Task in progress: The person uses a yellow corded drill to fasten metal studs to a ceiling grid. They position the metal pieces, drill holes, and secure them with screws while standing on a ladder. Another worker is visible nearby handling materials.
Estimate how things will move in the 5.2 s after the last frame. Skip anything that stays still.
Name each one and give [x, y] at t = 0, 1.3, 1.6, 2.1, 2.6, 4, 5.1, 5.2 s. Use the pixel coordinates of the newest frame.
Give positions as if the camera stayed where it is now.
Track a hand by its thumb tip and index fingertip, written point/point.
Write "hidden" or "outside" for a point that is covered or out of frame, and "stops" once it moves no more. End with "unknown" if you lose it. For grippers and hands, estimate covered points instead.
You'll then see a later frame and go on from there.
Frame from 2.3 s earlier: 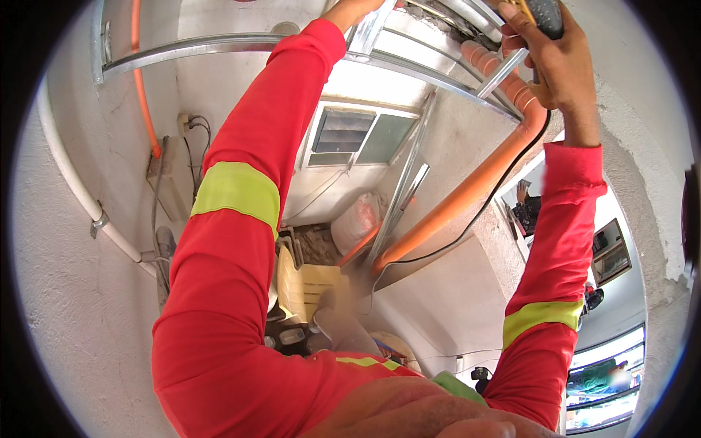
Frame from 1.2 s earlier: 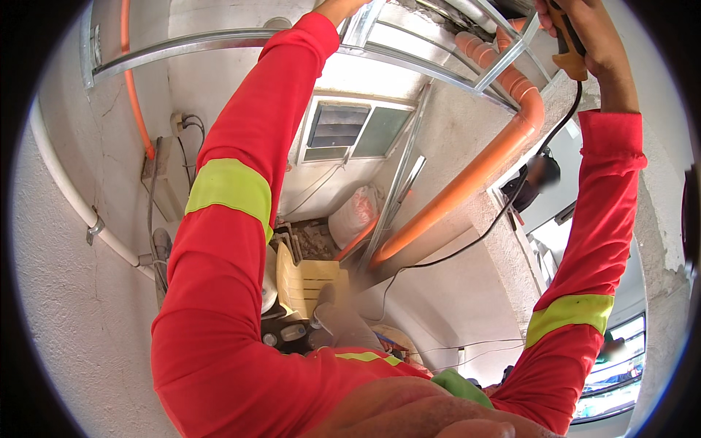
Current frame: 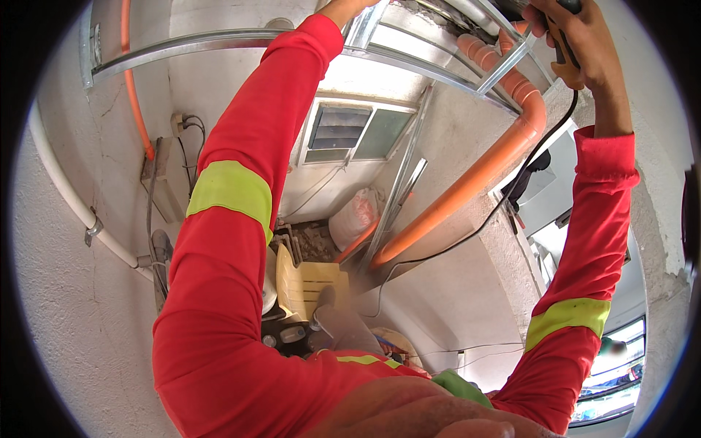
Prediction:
yellow and black corded drill: [565, 35] [558, 29] [563, 30] [569, 25] [567, 35] [566, 29] [545, 9] [544, 11]

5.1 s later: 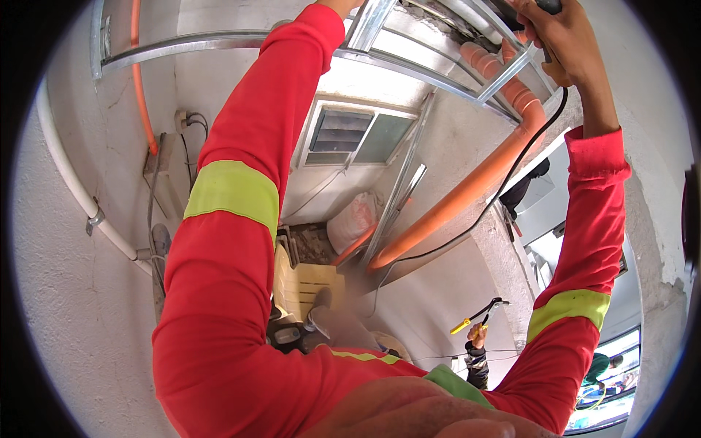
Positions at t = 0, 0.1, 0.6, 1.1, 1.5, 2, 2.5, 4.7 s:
yellow and black corded drill: [544, 20] [543, 22] [545, 17] [560, 32] [548, 35] [548, 29] [542, 30] hidden
right hand: outside outside [515, 9]/[529, 1] [534, 17]/[550, 10] [524, 17]/[539, 9] [514, 5]/outside outside unknown

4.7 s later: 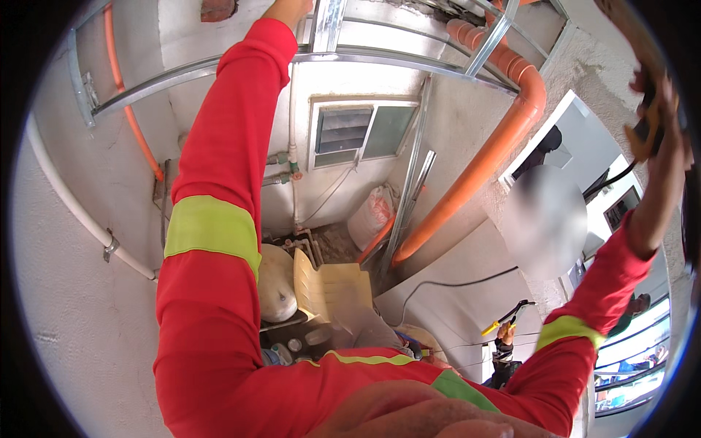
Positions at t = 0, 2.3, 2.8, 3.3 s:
yellow-handled hand riveter: [509, 316] [509, 316] [509, 316] [500, 289]

